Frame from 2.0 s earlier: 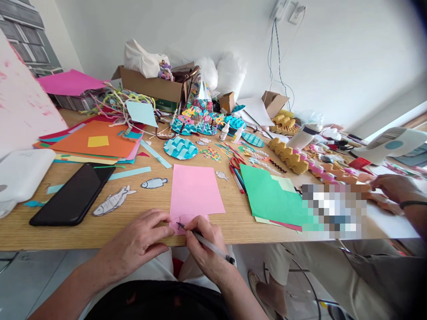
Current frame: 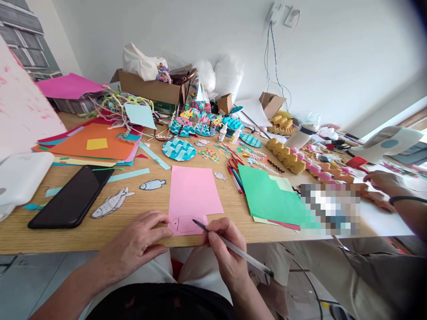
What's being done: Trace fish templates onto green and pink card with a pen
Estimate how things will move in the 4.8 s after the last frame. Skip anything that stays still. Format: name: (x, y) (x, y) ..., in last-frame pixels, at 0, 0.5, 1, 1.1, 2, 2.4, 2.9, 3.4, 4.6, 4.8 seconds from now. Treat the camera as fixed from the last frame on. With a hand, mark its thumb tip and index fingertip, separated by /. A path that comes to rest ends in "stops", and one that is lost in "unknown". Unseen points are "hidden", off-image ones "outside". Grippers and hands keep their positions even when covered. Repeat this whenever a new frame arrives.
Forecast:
clear pen with black tip and end cap: (231, 246) (238, 268) (235, 254) (234, 251) (231, 249) (233, 248) (220, 246) (218, 247) (221, 246) (223, 246)
left hand: (162, 239)/(174, 236) (152, 225)/(150, 232) (165, 231)/(172, 226) (164, 233)/(172, 225) (167, 236)/(178, 236) (166, 240)/(181, 238) (172, 239)/(183, 240) stops
right hand: (210, 233)/(207, 238) (221, 246)/(215, 244) (220, 234)/(214, 232) (220, 231)/(214, 228) (216, 231)/(210, 232) (216, 237)/(210, 233) (201, 240)/(197, 242) (198, 241)/(194, 243) (201, 240)/(197, 243) (202, 241)/(199, 242)

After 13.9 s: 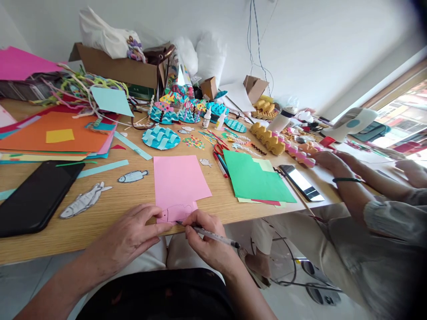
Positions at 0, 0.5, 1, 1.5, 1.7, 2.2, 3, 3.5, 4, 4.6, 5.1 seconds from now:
clear pen with black tip and end cap: (208, 234) (208, 234) (211, 233) (210, 234) (209, 233) (209, 235) (211, 234) (211, 223) (195, 232) stops
right hand: (189, 228)/(185, 231) (190, 227)/(186, 230) (191, 228)/(188, 231) (191, 228)/(187, 231) (191, 228)/(187, 231) (192, 228)/(187, 230) (193, 227)/(189, 230) (191, 217)/(188, 220) (181, 221)/(174, 221) stops

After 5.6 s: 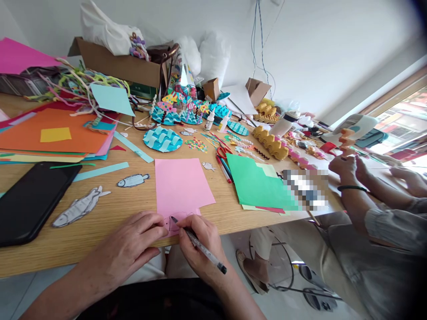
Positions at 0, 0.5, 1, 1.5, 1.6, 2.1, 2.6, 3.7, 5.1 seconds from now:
clear pen with black tip and end cap: (197, 244) (200, 244) (203, 244) (206, 243) (206, 243) (207, 244) (206, 241) (199, 240) (203, 238)
right hand: (184, 230)/(177, 231) (187, 230)/(179, 230) (190, 229)/(184, 228) (194, 228)/(187, 227) (195, 228)/(188, 227) (194, 228)/(188, 227) (190, 229)/(184, 228) (184, 229)/(178, 229) (188, 226)/(181, 227)

